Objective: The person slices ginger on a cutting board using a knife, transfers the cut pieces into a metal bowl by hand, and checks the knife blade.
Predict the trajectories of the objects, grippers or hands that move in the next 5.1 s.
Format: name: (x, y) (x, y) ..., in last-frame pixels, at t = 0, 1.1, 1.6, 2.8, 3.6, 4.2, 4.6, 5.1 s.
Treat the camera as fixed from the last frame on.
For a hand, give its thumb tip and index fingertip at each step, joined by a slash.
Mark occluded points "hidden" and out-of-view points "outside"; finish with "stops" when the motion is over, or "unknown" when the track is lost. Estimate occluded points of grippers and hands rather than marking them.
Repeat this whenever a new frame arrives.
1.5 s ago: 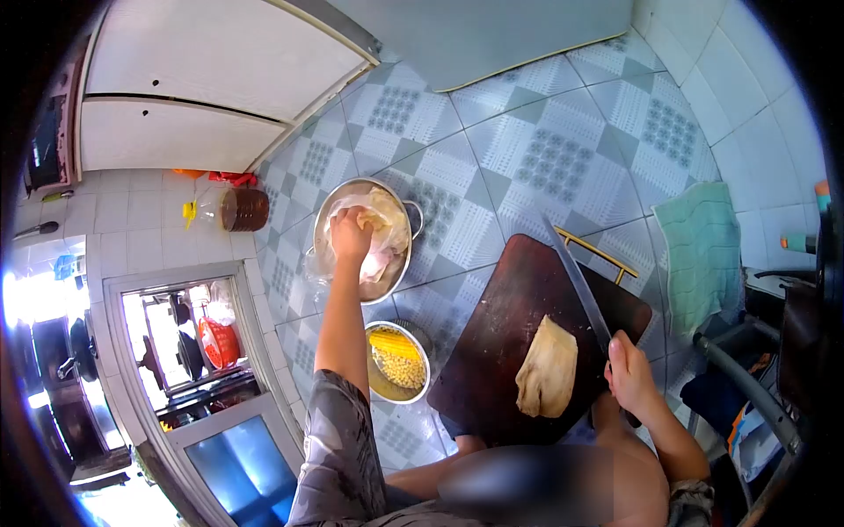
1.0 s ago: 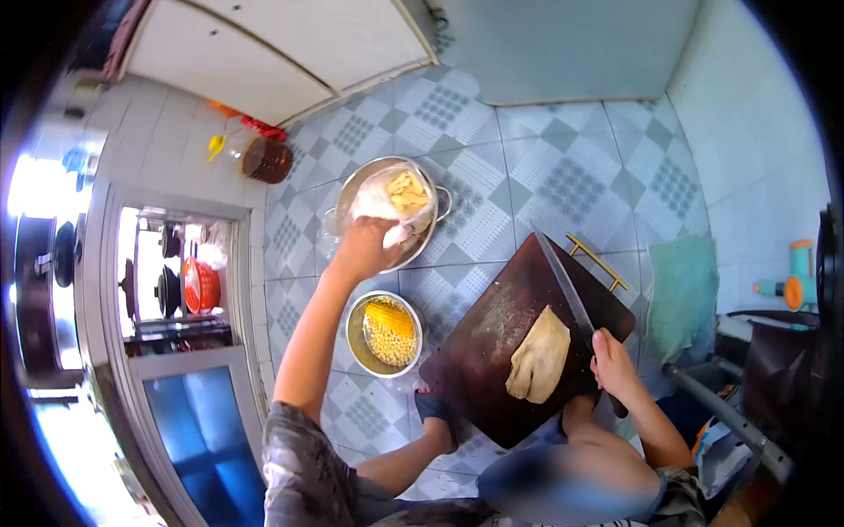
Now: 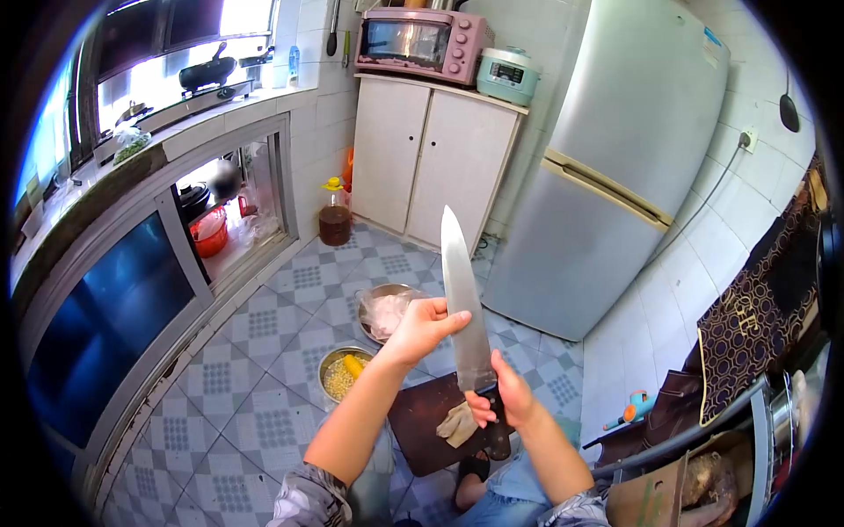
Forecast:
large kitchen knife with black handle: (471, 329) (465, 342) (461, 342) (475, 351) (481, 346) stops
left hand: (470, 316)/(474, 313) (448, 306)/(460, 323) (438, 303)/(450, 310) (471, 364)/(477, 359) (463, 379)/(482, 364) (468, 354)/(472, 342) (456, 323)/(459, 316) (443, 304)/(449, 317)
right hand: (497, 348)/(461, 382) (493, 361)/(466, 395) (490, 364)/(464, 396) (500, 360)/(469, 394) (506, 362)/(474, 398) stops

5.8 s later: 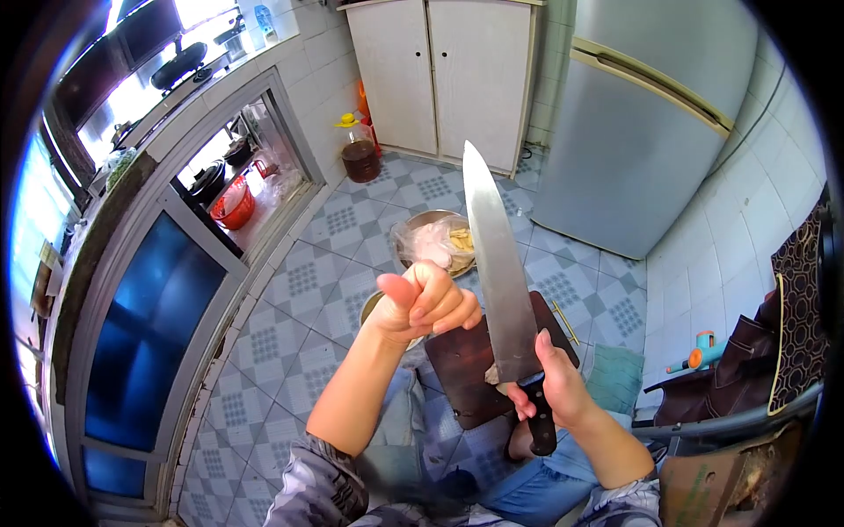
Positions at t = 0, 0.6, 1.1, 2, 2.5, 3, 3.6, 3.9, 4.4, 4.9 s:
large kitchen knife with black handle: (506, 298) (490, 310) (504, 301) (538, 293) (547, 292) (582, 298) (602, 271) (562, 308) (536, 350) (533, 347)
large pale yellow chunk of ginger: (493, 375) (493, 375) (493, 375) (493, 375) (493, 375) (493, 375) (493, 375) (526, 357) stops
left hand: (375, 273)/(409, 314) (444, 237)/(459, 246) (476, 254)/(484, 270) (526, 296)/(520, 314) (530, 309)/(520, 328) (482, 260)/(537, 293) (520, 342)/(525, 338) (522, 373)/(530, 350) (532, 371)/(533, 347) (534, 362)/(531, 344)
right hand: (543, 329)/(501, 367) (528, 338)/(492, 374) (543, 323)/(499, 363) (569, 312)/(523, 342) (579, 305)/(533, 345) (599, 288)/(574, 317) (621, 262)/(593, 283) (572, 309)/(570, 327) (544, 368)/(552, 369) (542, 365)/(551, 367)

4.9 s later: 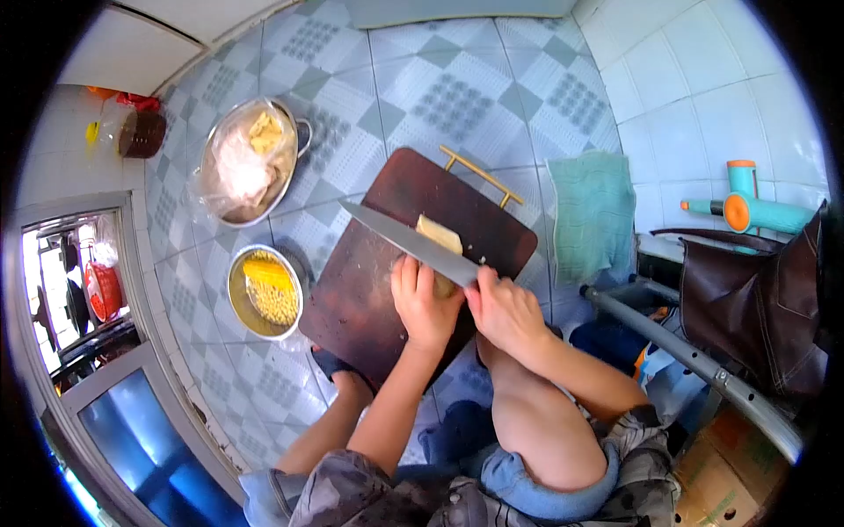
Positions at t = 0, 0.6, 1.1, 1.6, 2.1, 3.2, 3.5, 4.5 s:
large kitchen knife with black handle: (442, 260) (424, 244) (422, 240) (427, 239) (429, 239) (480, 265) (429, 232) (433, 225)
left hand: (456, 282)/(435, 260) (449, 275)/(429, 252) (452, 272)/(431, 250) (454, 273)/(435, 249) (456, 274)/(437, 251) (458, 274)/(445, 252) (457, 269)/(443, 251) (456, 263)/(444, 244)
right hand: (470, 289)/(489, 280) (453, 274)/(471, 269) (452, 269)/(471, 264) (452, 271)/(473, 263) (457, 271)/(481, 262) (495, 295)/(519, 288) (451, 261)/(479, 253) (453, 255)/(479, 248)

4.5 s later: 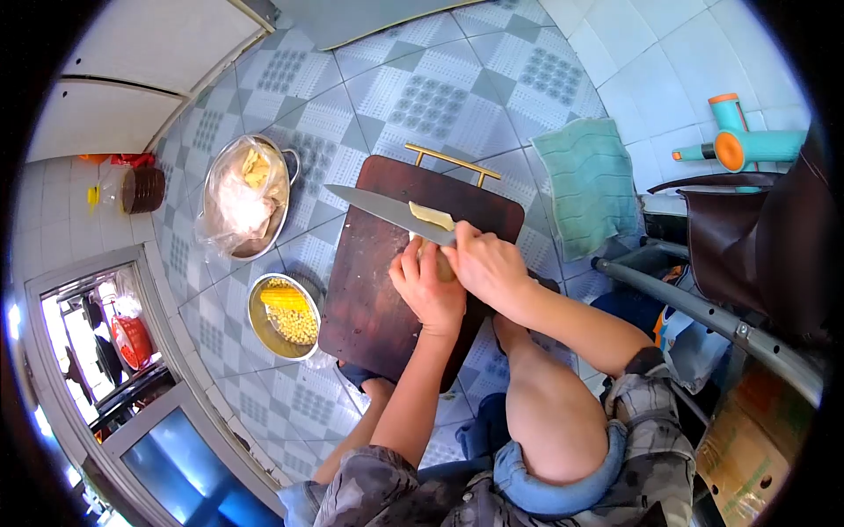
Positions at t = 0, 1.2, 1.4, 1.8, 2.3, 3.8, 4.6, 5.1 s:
large kitchen knife with black handle: (422, 225) (466, 244) (463, 241) (458, 238) (468, 229) (414, 271) (423, 269) (437, 269)
large pale yellow chunk of ginger: (437, 258) (441, 282) (441, 282) (441, 282) (439, 265) (416, 280) stops
thin ginger slice: (433, 216) (457, 224) (454, 220) (234, 172) hidden hidden hidden hidden
left hand: (451, 258)/(435, 242) (447, 227)/(447, 226) (440, 215)/(442, 209) (235, 178)/(228, 163) (441, 279)/(414, 257) (430, 284)/(398, 267) stops
right hand: (447, 251)/(472, 239) (478, 268)/(500, 251) (481, 269)/(504, 250) (483, 270)/(507, 253) (498, 251)/(517, 253) (452, 293)/(467, 282) (455, 294)/(475, 283) (475, 298)/(495, 287)

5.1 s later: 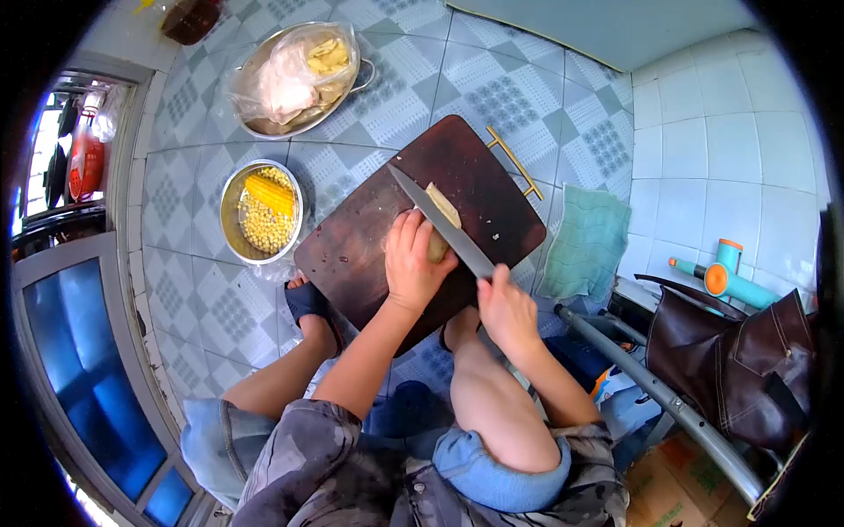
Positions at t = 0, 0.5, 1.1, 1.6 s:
large kitchen knife with black handle: (458, 241) (464, 245) (459, 235) (446, 221)
right hand: (479, 283)/(498, 283) (484, 285)/(502, 285) (480, 277)/(499, 276) (468, 261)/(487, 262)

